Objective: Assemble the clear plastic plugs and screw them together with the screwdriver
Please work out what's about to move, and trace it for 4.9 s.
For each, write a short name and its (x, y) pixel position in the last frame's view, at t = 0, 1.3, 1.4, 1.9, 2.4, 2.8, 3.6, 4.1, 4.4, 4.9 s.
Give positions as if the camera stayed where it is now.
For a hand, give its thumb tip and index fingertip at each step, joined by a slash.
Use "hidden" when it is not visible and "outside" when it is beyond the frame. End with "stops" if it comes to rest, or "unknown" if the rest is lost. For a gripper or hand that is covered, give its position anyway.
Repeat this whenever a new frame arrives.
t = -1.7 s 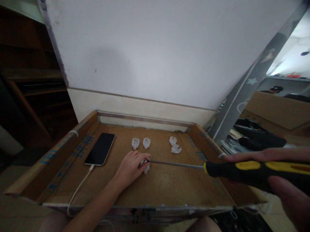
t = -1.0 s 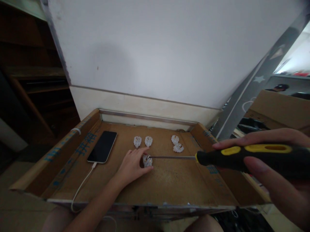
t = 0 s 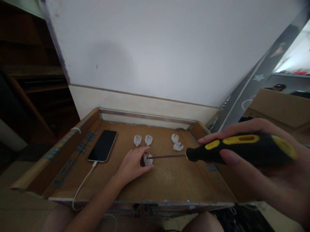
black and yellow screwdriver: (213, 152) (184, 122) (184, 120) (174, 120) (182, 121) (179, 121) (177, 120) (173, 121) (186, 125) (184, 122)
clear plastic plug: (148, 160) (159, 163) stops
left hand: (151, 166)/(150, 149) (152, 167)/(152, 151) (153, 167)/(153, 151) (153, 167)/(153, 151) (152, 166)/(153, 153) stops
right hand: (213, 148)/(215, 139) (182, 90)/(191, 96) (186, 83)/(183, 90) (171, 91)/(167, 95) (176, 84)/(185, 96) (174, 86)/(174, 95) (173, 81)/(173, 94) (180, 80)/(166, 94) (178, 93)/(189, 100) (186, 75)/(183, 100)

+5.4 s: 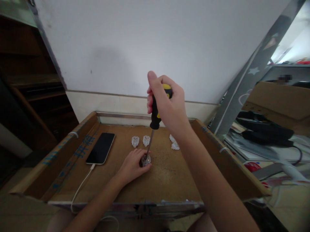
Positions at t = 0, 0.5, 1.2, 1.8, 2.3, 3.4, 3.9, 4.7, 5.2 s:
black and yellow screwdriver: (156, 119) (154, 119) (154, 115) (223, 137) (224, 141) (235, 145) (233, 140) (234, 141) (241, 141)
clear plastic plug: (146, 160) (145, 161) (145, 161) (145, 157) (157, 153) (154, 142) stops
left hand: (149, 163)/(150, 155) (149, 164)/(150, 155) (150, 165)/(150, 156) (148, 160)/(148, 150) (162, 156)/(162, 149) (114, 141)/(108, 129) (102, 149)/(98, 139) (132, 138)/(131, 128) (104, 140)/(101, 130)
right hand: (148, 76)/(152, 93) (134, 81)/(151, 94) (160, 85)/(146, 88) (256, 99)/(239, 113) (241, 113)/(229, 120) (237, 115)/(231, 120) (234, 111)/(227, 116) (235, 114)/(229, 118) (248, 112)/(238, 118)

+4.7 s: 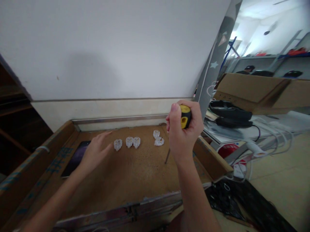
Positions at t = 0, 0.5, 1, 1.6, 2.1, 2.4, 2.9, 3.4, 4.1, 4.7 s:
black and yellow screwdriver: (176, 131) (182, 130) (178, 129) (176, 130) (173, 123) (165, 114) (171, 116) (158, 116) (158, 117) (155, 114)
clear plastic plug: (156, 134) (156, 134) (156, 134) (156, 134) hidden hidden hidden (126, 154) (126, 154) (124, 160)
left hand: (109, 142)/(108, 132) (81, 149)/(79, 139) (80, 161)/(76, 150) (105, 143)/(101, 133) unknown
right hand: (173, 107)/(173, 111) (182, 104)/(180, 110) (175, 106)/(175, 111) (173, 107)/(173, 112) (171, 102)/(171, 107) (160, 94)/(161, 100) (175, 90)/(174, 97) (147, 100)/(150, 106) (145, 102)/(149, 107) (146, 90)/(150, 98)

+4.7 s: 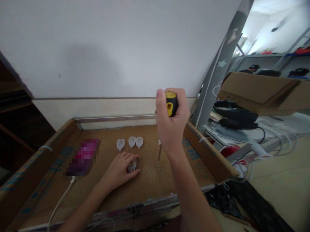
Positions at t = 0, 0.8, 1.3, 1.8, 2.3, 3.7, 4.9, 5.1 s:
black and yellow screwdriver: (167, 119) (155, 136) (147, 132) (154, 129) (154, 128) (141, 127) (136, 125) (135, 121)
clear plastic plug: (132, 166) (126, 166) (126, 166) (135, 164) (135, 164) (130, 167) (133, 169) (131, 169)
left hand: (139, 170)/(140, 157) (134, 167)/(133, 159) (134, 167)/(134, 158) (78, 160)/(74, 152) (79, 159)/(73, 153) (134, 168)/(133, 157) (87, 158)/(80, 148) (131, 170)/(131, 156)
right hand: (158, 93)/(161, 101) (186, 104)/(176, 110) (162, 100)/(159, 106) (167, 96)/(163, 103) (163, 96)/(159, 104) (126, 80)/(136, 101) (119, 88)/(129, 100) (125, 93)/(120, 82)

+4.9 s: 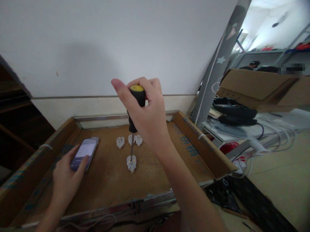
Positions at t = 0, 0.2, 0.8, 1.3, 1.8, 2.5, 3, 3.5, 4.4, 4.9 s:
black and yellow screwdriver: (134, 121) (133, 117) (134, 129) (135, 126) (137, 133) (132, 128) (129, 123) (130, 122) (130, 126) (131, 122)
left hand: (88, 156)/(81, 146) (132, 167)/(131, 154) (135, 165)/(135, 154) (135, 165)/(136, 153) (135, 166)/(135, 155) (135, 166)/(135, 157) (135, 165)/(135, 153) (121, 159)/(118, 146) (88, 152)/(80, 142) (137, 161)/(138, 152)
right hand: (116, 84)/(127, 96) (123, 89)/(117, 78) (103, 86)/(113, 96) (105, 95)/(123, 102) (112, 83)/(129, 107) (112, 89)/(112, 90) (106, 80)/(119, 95) (119, 109)/(117, 106) (110, 108)/(114, 106) (116, 102)/(120, 104)

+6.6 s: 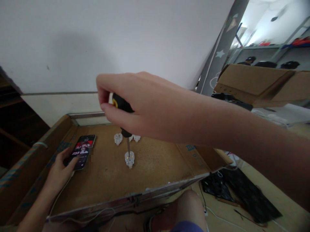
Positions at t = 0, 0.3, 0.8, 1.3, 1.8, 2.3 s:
black and yellow screwdriver: (126, 126) (127, 121) (130, 120) (129, 120) (126, 120) (126, 122)
right hand: (102, 109)/(104, 110) (102, 101)/(104, 98) (110, 106)/(109, 101) (113, 105)/(101, 96) (113, 113)/(103, 101) (111, 115)/(95, 89)

